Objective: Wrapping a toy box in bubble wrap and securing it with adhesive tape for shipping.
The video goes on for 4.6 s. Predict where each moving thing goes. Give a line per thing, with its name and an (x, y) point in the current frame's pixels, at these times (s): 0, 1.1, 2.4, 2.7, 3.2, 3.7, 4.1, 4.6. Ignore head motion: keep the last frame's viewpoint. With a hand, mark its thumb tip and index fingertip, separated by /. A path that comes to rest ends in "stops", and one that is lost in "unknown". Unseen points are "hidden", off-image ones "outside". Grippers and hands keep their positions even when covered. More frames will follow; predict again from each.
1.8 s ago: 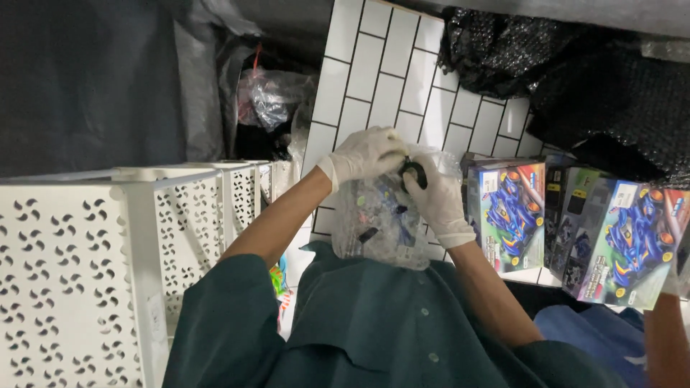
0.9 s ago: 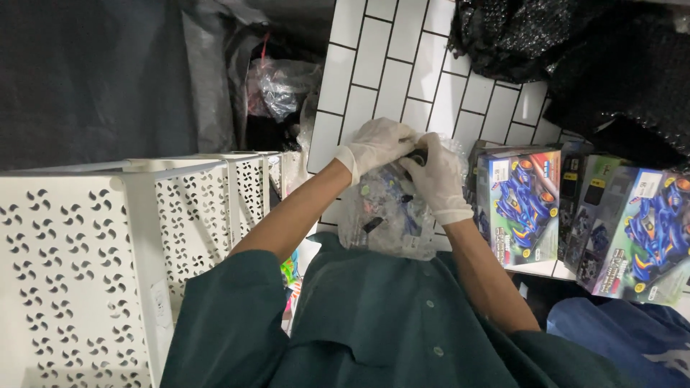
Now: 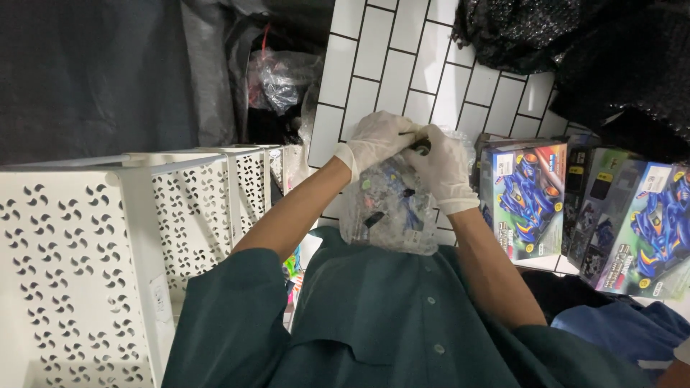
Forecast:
bubble-wrapped toy box: (392, 198) (397, 193) (403, 191) (407, 192) stops
black tape roll: (422, 144) (409, 189) (436, 203) (431, 205) stops
left hand: (415, 136)/(421, 137) (411, 142)/(406, 146) (406, 157)/(418, 129) (410, 166)/(422, 137) (399, 163)/(410, 154) (407, 167)/(418, 147) (452, 162)/(461, 131) (441, 169)/(447, 134)
right hand: (405, 155)/(417, 140) (388, 181)/(387, 171) (430, 202)/(438, 188) (424, 212)/(437, 192) (469, 156)/(495, 141) (433, 171)/(439, 162) (436, 173)/(440, 166) (461, 147)/(465, 126)

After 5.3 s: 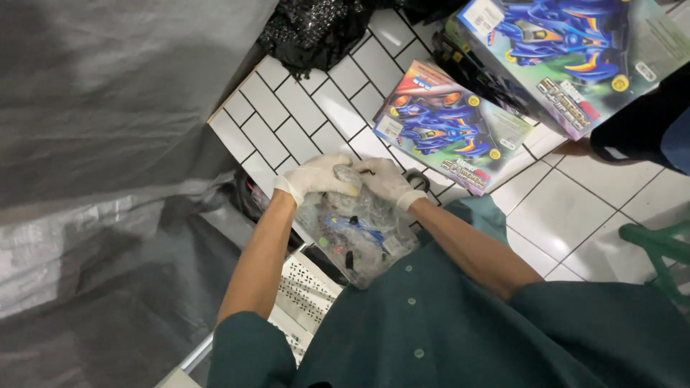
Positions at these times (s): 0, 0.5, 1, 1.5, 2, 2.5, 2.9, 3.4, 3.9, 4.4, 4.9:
bubble-wrapped toy box: (354, 224) (355, 224) (355, 224) (356, 224) (348, 223) (347, 224) (347, 223) (345, 225) (338, 226) (335, 215) (328, 219)
left hand: (362, 200)/(355, 169) (359, 201)/(354, 169) (358, 201)/(356, 164) (357, 205)/(352, 167) (359, 202)/(352, 169) (360, 203)/(353, 166) (360, 205)/(352, 170) (358, 206)/(349, 170) (343, 204)/(332, 173) (328, 186)/(322, 155) (357, 216)/(351, 191)
right hand: (359, 176)/(353, 169) (350, 168)/(341, 155) (351, 173)/(349, 166) (379, 218)/(388, 205) (373, 244)/(382, 245) (368, 253)/(376, 247) (371, 248)/(369, 238) (374, 246)/(381, 225) (371, 234)/(374, 218) (358, 205)/(359, 194) (386, 218)/(379, 211)

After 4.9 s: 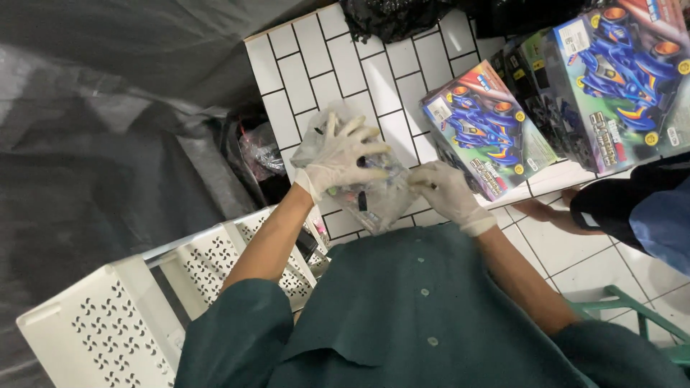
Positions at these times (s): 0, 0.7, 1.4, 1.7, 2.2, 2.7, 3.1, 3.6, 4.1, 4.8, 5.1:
black tape roll: (424, 182) (424, 182) (424, 182) (424, 182) (424, 182) (424, 182) (423, 182) (423, 181) (442, 203) (422, 186) (419, 182)
left hand: (386, 175)/(387, 152) (390, 197)/(387, 182) (396, 195)/(390, 182) (396, 189)/(389, 182) (397, 187)/(391, 178) (405, 190)/(389, 179) (402, 184)/(398, 169) (404, 185)/(397, 150) (401, 188)/(398, 157) (394, 185)/(396, 183) (401, 180)/(395, 180)
right hand: (408, 190)/(405, 180) (394, 178)/(394, 170) (389, 181)/(389, 171) (392, 179)/(393, 165) (397, 178)/(398, 164) (401, 175)/(400, 168) (404, 172)/(404, 164) (418, 195)/(419, 181) (447, 214)/(443, 199) (431, 188)/(422, 173) (429, 181)/(418, 167)

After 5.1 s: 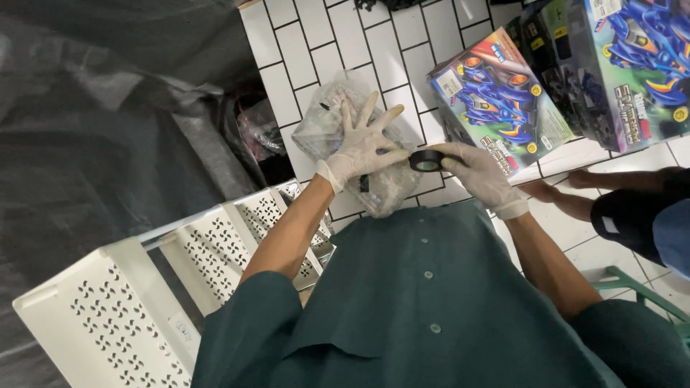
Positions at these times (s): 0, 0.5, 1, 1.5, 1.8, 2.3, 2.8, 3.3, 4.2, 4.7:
black tape roll: (427, 161) (419, 169) (421, 165) (420, 159) (418, 156) (415, 159) (410, 160) (409, 147) (417, 129) (442, 125)
left hand: (408, 159)/(401, 159) (406, 166)/(407, 157) (405, 161)/(403, 155) (405, 143)/(400, 140) (407, 142)/(409, 136) (406, 152)/(405, 145) (401, 151)/(398, 145) (399, 135)/(395, 131) (398, 130)/(396, 124) (398, 110)/(400, 107)
right hand: (438, 160)/(426, 145) (429, 176)/(422, 160) (420, 169)/(425, 150) (421, 154)/(421, 141) (423, 153)/(420, 140) (419, 154)/(420, 141) (410, 157)/(412, 145) (415, 147)/(415, 130) (419, 128)/(426, 135) (433, 153)/(442, 135)

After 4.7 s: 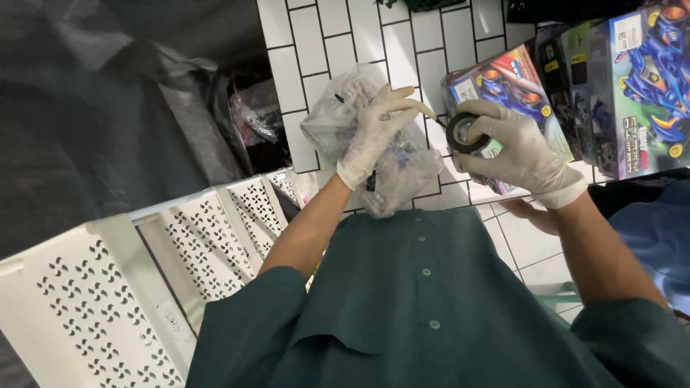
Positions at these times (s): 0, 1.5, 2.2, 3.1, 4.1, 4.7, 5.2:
black tape roll: (468, 131) (415, 149) (433, 149) (427, 146) (422, 142) (430, 133) (425, 137)
left hand: (420, 111)/(423, 108) (405, 166)/(399, 160) (412, 164)/(408, 126) (417, 167)/(406, 163) (415, 166)/(415, 165) (418, 178)/(427, 156) (420, 185)/(427, 160)
right hand: (455, 158)/(467, 142) (426, 171)/(417, 148) (434, 175)/(432, 149) (428, 171)/(427, 151) (428, 168)/(420, 147) (422, 148)/(423, 138) (424, 153)/(436, 145)

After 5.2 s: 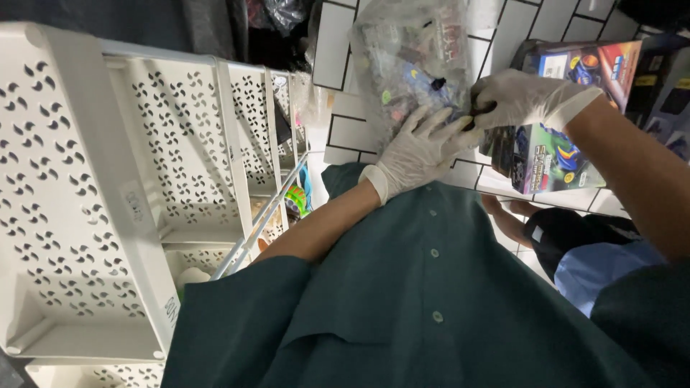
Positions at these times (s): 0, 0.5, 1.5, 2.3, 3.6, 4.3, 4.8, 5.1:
bubble-wrapped toy box: (414, 78) (414, 76) (421, 66) (430, 71) (476, 110) (452, 100) (465, 101) (471, 97)
black tape roll: (481, 106) (473, 98) (494, 55) (579, 152) (452, 155) (494, 169) stops
left hand: (452, 157)/(478, 133) (453, 146)/(469, 123) (459, 154)/(478, 125) (468, 106)/(468, 76) (517, 49)/outside (506, 55)/(495, 57) (525, 50)/(519, 49) (523, 36)/(519, 36)
right hand: (473, 123)/(486, 120) (461, 119)/(482, 111) (483, 67)/(515, 55) (561, 199)/(562, 156) (432, 171)/(453, 152) (461, 118)/(488, 89) (473, 115)/(495, 83) (477, 113)/(508, 81)

